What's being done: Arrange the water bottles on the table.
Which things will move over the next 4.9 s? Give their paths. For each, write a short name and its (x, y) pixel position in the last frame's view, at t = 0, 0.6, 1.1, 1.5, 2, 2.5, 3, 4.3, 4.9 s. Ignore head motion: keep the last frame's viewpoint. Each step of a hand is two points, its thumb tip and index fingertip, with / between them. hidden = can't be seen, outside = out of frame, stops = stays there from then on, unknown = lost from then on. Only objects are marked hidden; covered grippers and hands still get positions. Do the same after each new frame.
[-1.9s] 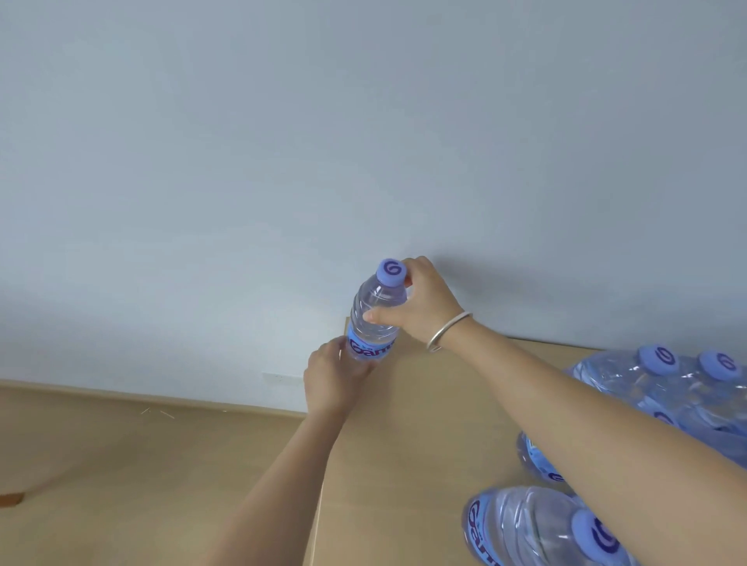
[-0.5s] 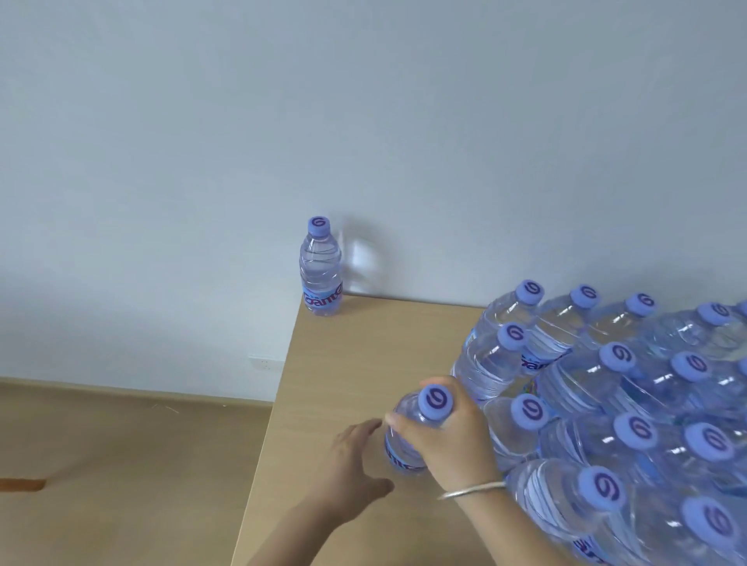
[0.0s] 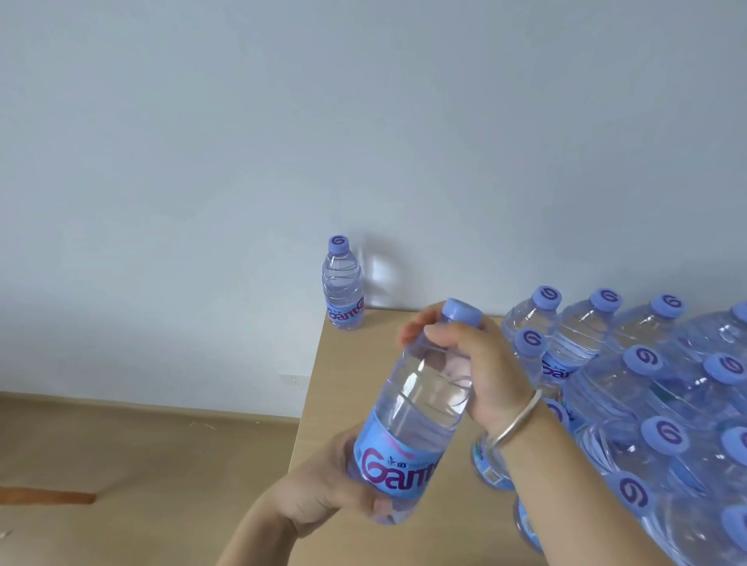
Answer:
clear water bottle with blue cap: (416, 411) (369, 363) (340, 362) (337, 326) (340, 318) (337, 317) (335, 317) (335, 307) (335, 307)
clear water bottle with blue cap: (525, 354) (525, 354) (525, 354) (525, 354) (525, 354) (525, 354) (525, 354) (453, 343) (406, 327)
left hand: (401, 515)/(423, 462) (384, 462)/(384, 419) (357, 424)/(339, 390) (354, 377)/(337, 351) (353, 363)/(340, 340) (351, 360)/(338, 338) (353, 364)/(328, 347) (450, 421)/(422, 352) (427, 436)/(393, 357)
right hand: (417, 339)/(414, 328) (346, 341)/(364, 289) (323, 367)/(330, 327) (321, 328)/(327, 297) (323, 325)/(336, 285) (321, 322)/(337, 282) (316, 323)/(349, 269) (462, 286)/(488, 277) (374, 293)/(395, 267)

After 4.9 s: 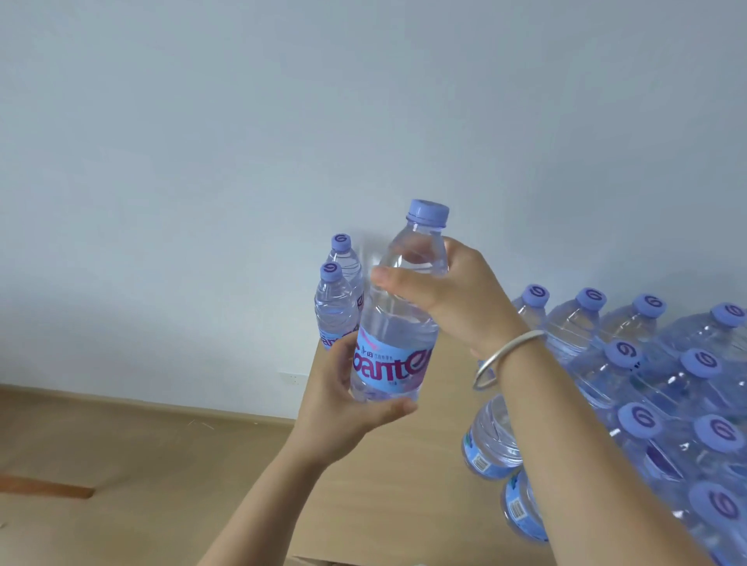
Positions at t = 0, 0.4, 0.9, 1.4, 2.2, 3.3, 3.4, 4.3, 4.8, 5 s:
clear water bottle with blue cap: (399, 306) (346, 358) (315, 355) (317, 339) (325, 348) (325, 337) stops
clear water bottle with blue cap: (493, 440) (493, 440) (493, 440) (493, 440) (493, 440) (467, 404) (453, 387) (363, 366) (319, 401) (313, 406)
left hand: (417, 409)/(388, 338) (370, 429)/(343, 379) (348, 402)/(325, 370) (346, 388)/(329, 361) (350, 386)/(329, 366) (477, 477)/(436, 387) (463, 451)/(428, 390) (387, 464)/(382, 402) (344, 475)/(319, 422) (338, 462)/(312, 424)
right hand: (371, 272)/(392, 257) (322, 351)/(336, 336) (294, 363)/(316, 331) (299, 350)/(320, 317) (325, 363)/(348, 321) (464, 357)/(525, 369) (450, 341)/(511, 351) (341, 356)/(368, 311) (296, 422)/(314, 361) (294, 429)/(316, 368)

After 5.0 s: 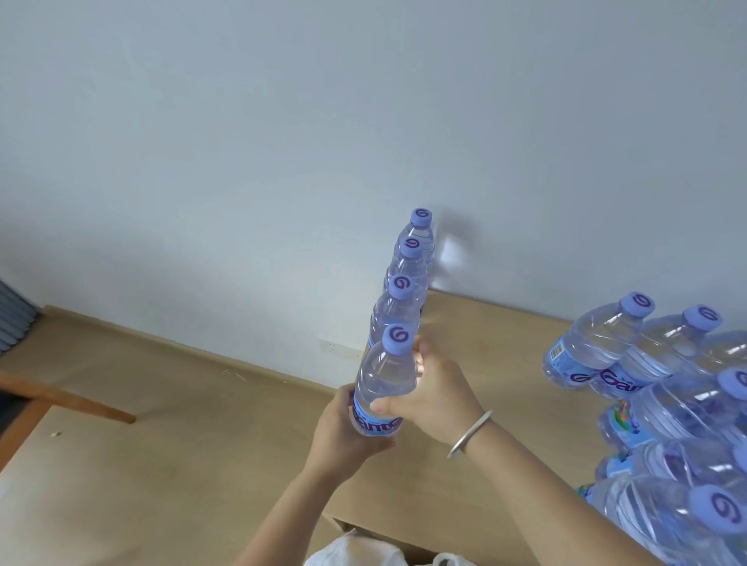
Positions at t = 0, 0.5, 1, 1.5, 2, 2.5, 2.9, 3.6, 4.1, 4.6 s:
clear water bottle with blue cap: (383, 383) (381, 371) (382, 367) (387, 361) stops
clear water bottle with blue cap: (665, 516) (665, 516) (665, 516) (665, 516) (692, 523) (714, 481) (665, 398) (435, 433) (352, 445) (354, 431)
left hand: (398, 441)/(373, 399) (395, 422)/(374, 381) (396, 416)/(377, 377) (426, 493)/(396, 442) outside/(628, 468) (599, 522)/(609, 465) (551, 503)/(526, 393) (427, 510)/(419, 439) (374, 488)/(372, 441) (375, 475)/(373, 437)
right hand: (368, 403)/(391, 345) (368, 393)/(383, 346) (367, 387)/(383, 334) (430, 369)/(439, 327) (617, 431)/(619, 396) (612, 476)/(599, 428) (605, 325)/(600, 325) (403, 424)/(414, 364) (346, 454)/(362, 399) (348, 439)/(368, 387)

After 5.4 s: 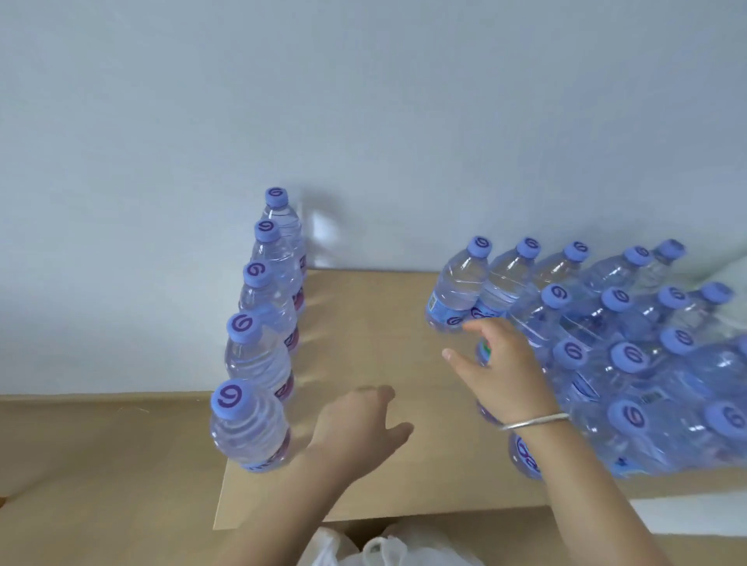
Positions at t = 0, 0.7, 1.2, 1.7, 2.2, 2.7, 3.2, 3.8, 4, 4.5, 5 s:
clear water bottle with blue cap: (551, 371) (497, 381) (440, 327) (398, 321) (362, 279) (336, 250) (327, 231) (325, 216) (339, 223) stops
clear water bottle with blue cap: (458, 285) (458, 285) (458, 285) (458, 285) (458, 285) (458, 285) (458, 285) (458, 285) (458, 285) (456, 283) (422, 273)
left hand: (412, 415)/(392, 386) (526, 409)/(523, 346) (469, 346)/(470, 306) (439, 294)/(430, 276) (383, 245)/(352, 242) (333, 222)/(313, 204) (319, 204)/(312, 185) (326, 208)/(306, 191) (334, 195)/(316, 184) (433, 257)/(420, 242) (454, 245)/(425, 232)
right hand: (445, 353)/(459, 327) (518, 350)/(557, 351) (485, 348)/(458, 286) (408, 340)/(393, 313) (353, 305)/(358, 282) (327, 278)/(337, 258) (321, 267)/(348, 251) (340, 269)/(353, 242) (427, 269)/(435, 264) (441, 284)/(480, 266) (411, 260)/(443, 254)

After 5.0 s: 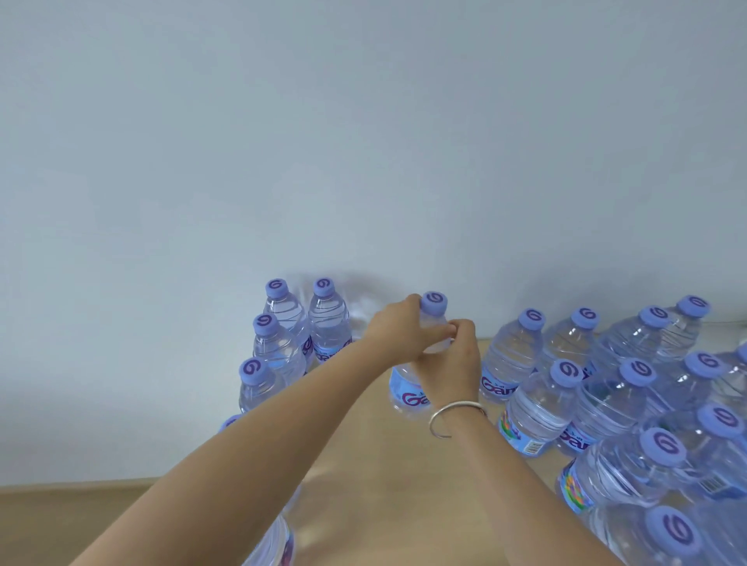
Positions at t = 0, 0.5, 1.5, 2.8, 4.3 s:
clear water bottle with blue cap: (420, 355) (384, 350) (327, 355) (331, 350) (331, 350)
clear water bottle with blue cap: (511, 355) (511, 355) (511, 355) (511, 355) (416, 358)
left hand: (450, 325)/(421, 311) (388, 292)/(397, 293) (340, 334)/(307, 317) (400, 306)/(390, 288) (420, 304)/(433, 289)
right hand: (408, 341)/(439, 334) (382, 360)/(386, 345) (326, 379)/(341, 351) (425, 342)/(432, 318) (403, 417)/(410, 381)

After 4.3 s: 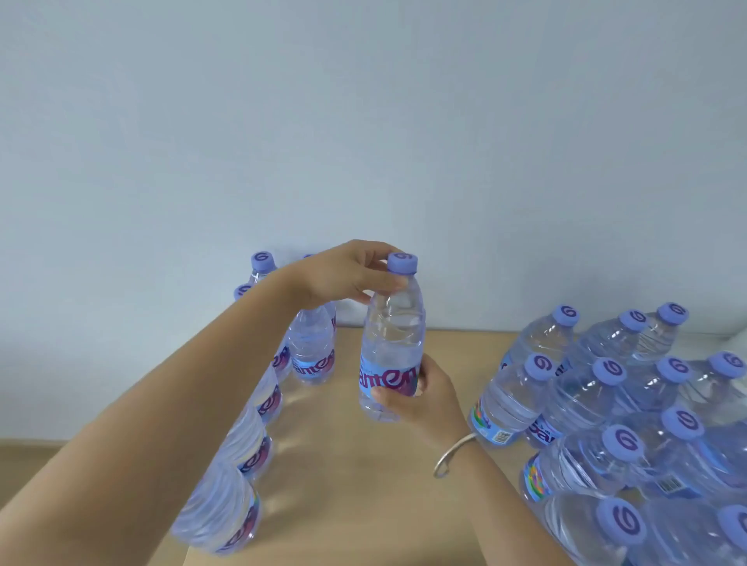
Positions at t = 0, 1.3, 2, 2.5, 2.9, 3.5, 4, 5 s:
clear water bottle with blue cap: (392, 337) (285, 375) (285, 378) (302, 384) stops
clear water bottle with blue cap: (511, 400) (511, 400) (511, 400) (511, 400) (512, 402) (407, 424) (343, 406) (293, 433)
left hand: (402, 286)/(417, 271) (323, 348)/(282, 329) (324, 359)/(283, 333) (506, 407)/(475, 358) (537, 413)/(514, 367) (405, 429)/(436, 404) (360, 403)/(326, 389) (290, 429)/(272, 392)
right hand: (376, 395)/(387, 362) (288, 426)/(302, 387) (300, 432)/(321, 387) (408, 455)/(424, 430) (438, 468)/(445, 451) (367, 511)/(387, 443) (330, 490)/(359, 428) (285, 484)/(310, 443)

